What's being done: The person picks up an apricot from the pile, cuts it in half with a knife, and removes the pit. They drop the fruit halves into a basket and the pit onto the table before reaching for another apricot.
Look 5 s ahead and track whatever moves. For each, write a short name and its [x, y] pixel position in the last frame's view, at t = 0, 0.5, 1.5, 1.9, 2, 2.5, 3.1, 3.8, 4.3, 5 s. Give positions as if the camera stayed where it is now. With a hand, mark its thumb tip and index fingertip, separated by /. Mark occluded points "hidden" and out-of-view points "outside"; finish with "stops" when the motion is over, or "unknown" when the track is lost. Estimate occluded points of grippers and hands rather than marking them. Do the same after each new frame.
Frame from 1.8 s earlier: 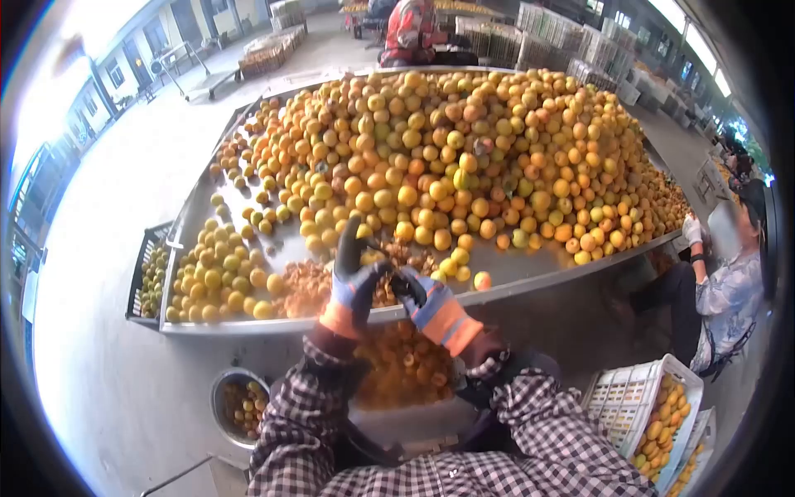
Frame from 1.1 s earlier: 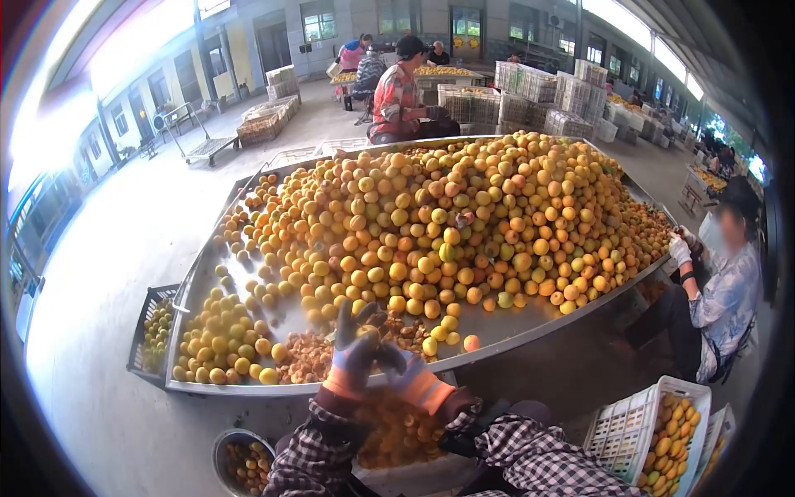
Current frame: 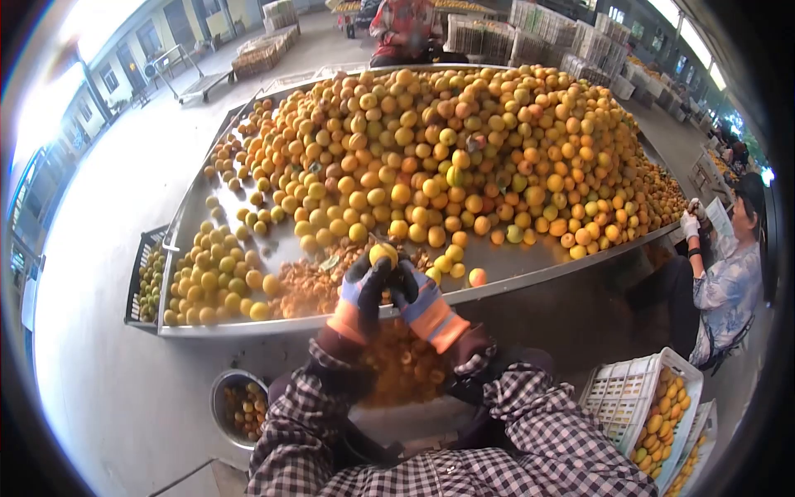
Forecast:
curved knife with red handle: hidden [396, 268] [392, 255] [401, 267] [404, 263] hidden hidden [414, 263] [475, 228] [476, 241]
yellow apricot: [384, 256] [380, 258] [387, 258] [388, 262] [390, 258] [386, 263] [387, 269] [399, 270] [401, 283] [414, 293]
left hand: [385, 259]/[395, 257] [377, 259]/[387, 258] [384, 258]/[401, 257] [397, 276]/[389, 249] [395, 263]/[391, 251] [391, 267]/[388, 260] [393, 277]/[390, 262] [393, 292]/[396, 272] [403, 288]/[408, 271] [428, 297]/[426, 285]
right hand: [390, 287]/[393, 264] [387, 284]/[389, 270] [387, 282]/[390, 271] [395, 284]/[405, 255] [397, 283]/[404, 249] [391, 288]/[388, 250] [391, 293]/[387, 253] [412, 281]/[393, 258] [450, 231]/[444, 222] [438, 250]/[436, 230]

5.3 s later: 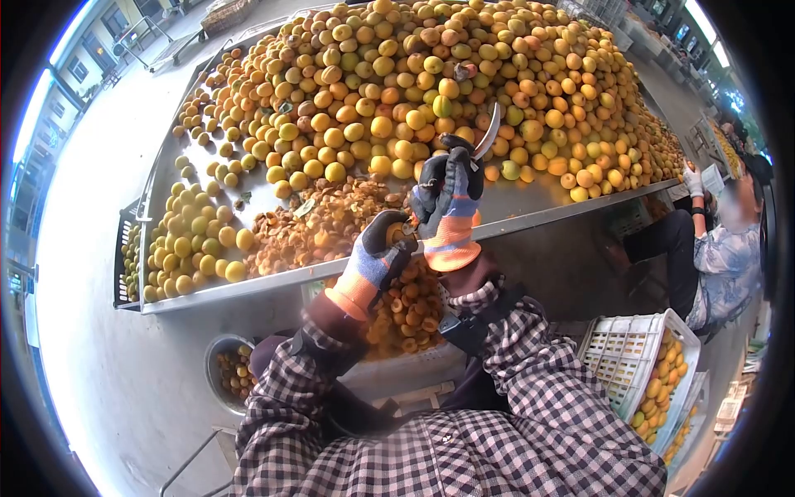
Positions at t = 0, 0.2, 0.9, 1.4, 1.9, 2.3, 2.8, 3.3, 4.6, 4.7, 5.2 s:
curved knife with red handle: [477, 154] [473, 159] [493, 148] [480, 169] [454, 162] [418, 179] [389, 201] [381, 210] [377, 209] [378, 208] [380, 195]
yellow apricot with red blush: [475, 217] [475, 217] [475, 217] [475, 217] [430, 193] [372, 206] [357, 204] [355, 203] [358, 206] [362, 205] [368, 203]
left hand: [407, 244]/[406, 223] [409, 242]/[405, 217] [361, 200]/[350, 199] [396, 246]/[400, 237] [397, 225]/[397, 211] [383, 213]/[378, 190] [379, 218]/[372, 186] [370, 211]/[366, 187] [365, 209]/[369, 192] [371, 210]/[376, 194] [375, 213]/[376, 189]
right hand: [461, 150]/[443, 138] [458, 151]/[445, 145] [482, 135]/[473, 127] [465, 176]/[476, 157] [431, 202]/[437, 164] [398, 205]/[399, 178] [390, 224]/[389, 216] [383, 234]/[379, 217] [373, 238]/[375, 219] stops

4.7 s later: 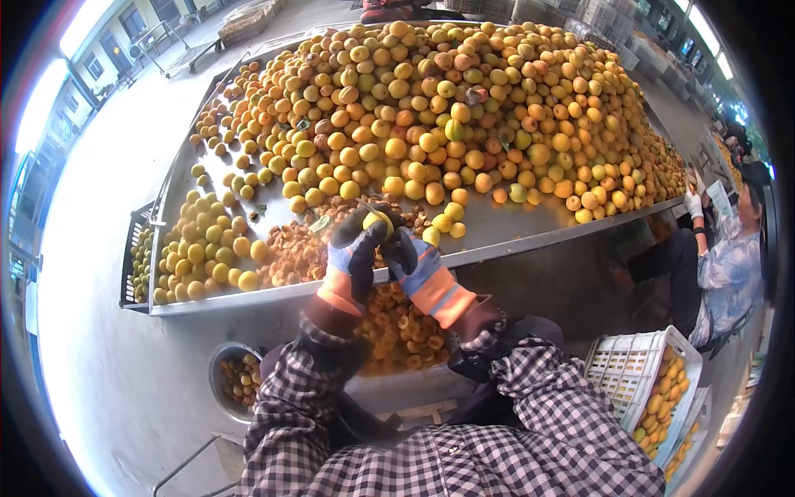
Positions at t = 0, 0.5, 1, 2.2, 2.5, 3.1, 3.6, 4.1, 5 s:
curved knife with red handle: [391, 227] [394, 215] [385, 209] [386, 222] [392, 219] [390, 228] [390, 241] [382, 253] [419, 222]
yellow apricot with red blush: [378, 224] [383, 222] [382, 219] [373, 213] [384, 220] [381, 227] [379, 239] [375, 251] [360, 261]
left hand: [386, 229]/[390, 214] [389, 232]/[390, 209] [384, 223]/[387, 211] [368, 209]/[377, 211] [395, 225]/[394, 219] [387, 229]/[395, 227] [384, 240]/[388, 242] [380, 250]/[386, 262] [364, 270]/[371, 245]
right hand: [387, 254]/[385, 236] [388, 253]/[390, 236] [384, 248]/[389, 235] [391, 254]/[402, 220] [387, 246]/[391, 207] [388, 257]/[379, 218] [385, 269]/[380, 227] [386, 280]/[376, 240] [409, 241]/[405, 216]

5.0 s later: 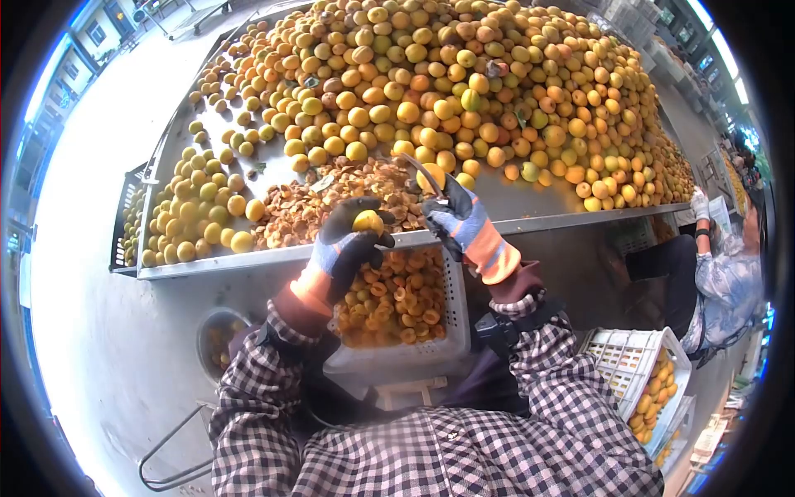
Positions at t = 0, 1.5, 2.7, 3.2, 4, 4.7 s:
curved knife with red handle: [435, 186] [392, 202] [502, 157] [499, 162] [441, 182] [407, 194]
yellow apricot with red blush: [368, 224] [218, 368] hidden hidden hidden hidden
orange-yellow apricot: [471, 168] [471, 168] [471, 168] [471, 168] [413, 179] [385, 187]
left hand: [373, 233]/[380, 207] [213, 368]/[214, 360] [175, 292]/[173, 269] [387, 190]/[395, 181] [406, 187]/[402, 167] [397, 196]/[394, 168]
right hand: [423, 206]/[419, 179] [383, 222]/[373, 201] [482, 162]/[477, 147] [484, 166]/[494, 156] [408, 189]/[423, 164] [413, 217]/[409, 198]

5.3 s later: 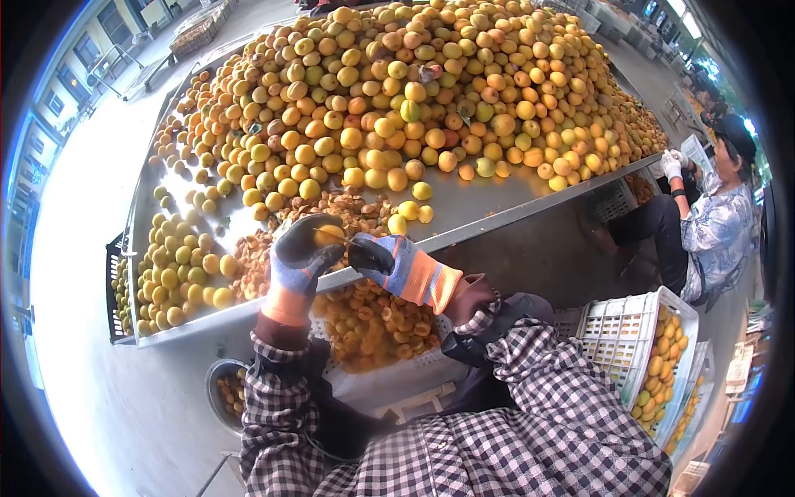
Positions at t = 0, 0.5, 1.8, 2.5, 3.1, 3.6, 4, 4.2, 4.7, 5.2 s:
curved knife with red handle: [348, 242] [344, 244] [350, 233] [352, 229] [366, 229] [356, 234] [370, 230] [381, 209] [458, 165] [428, 172]
orange-yellow apricot: [329, 236] [324, 233] [334, 230] [337, 226] [352, 224] [342, 228] [349, 234] [339, 240] [375, 252] [380, 253]
left hand: [344, 249]/[333, 218] [335, 232]/[334, 219] [332, 231]/[348, 223] [335, 228]/[350, 228] [357, 230]/[360, 221] [349, 234]/[349, 225] [343, 249]/[349, 229] [341, 248]/[347, 224] [386, 262]/[386, 236] [395, 259]/[391, 237]
right hand: [359, 269]/[351, 250] [354, 268]/[347, 251] [351, 261]/[349, 241] [347, 255]/[352, 240] [362, 248]/[373, 211] [353, 259]/[347, 216] [360, 242]/[359, 215] [367, 233]/[364, 209] [432, 162]/[416, 159] [409, 171]/[393, 168]

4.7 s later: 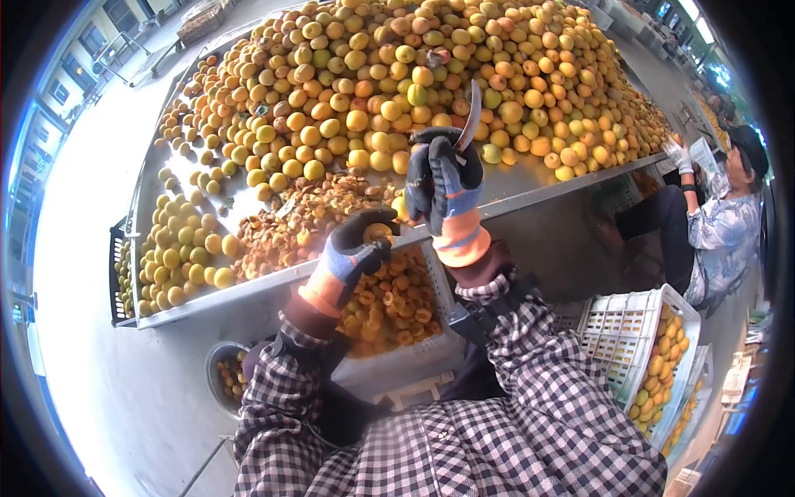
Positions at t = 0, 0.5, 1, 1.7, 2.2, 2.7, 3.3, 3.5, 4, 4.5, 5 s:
curved knife with red handle: [462, 144] [432, 150] [435, 154] [447, 149] [411, 176] [385, 191] [367, 208] [365, 209] [365, 209] [364, 213] [356, 214]
yellow apricot: [400, 206] [400, 206] [400, 206] [400, 206] [400, 210] [360, 207] [338, 201] [340, 202] [333, 197] [331, 202] [331, 205]
left hand: [387, 241]/[389, 215] [397, 239]/[393, 217] [377, 224]/[377, 199] [358, 225]/[357, 201] [383, 238]/[383, 217] [359, 213]/[365, 193] [345, 210]/[350, 187] [349, 212]/[348, 188] [333, 201]/[345, 196] [343, 211]/[345, 189] [330, 201]/[353, 198]
right hand: [436, 139]/[420, 137] [412, 147]/[396, 145] [423, 140]/[410, 146] [431, 146]/[437, 141] [410, 195]/[404, 173] [366, 215]/[363, 181] [370, 229]/[363, 208] [370, 232]/[364, 213] [371, 233]/[365, 198] [360, 235]/[357, 214] [355, 238]/[357, 213]

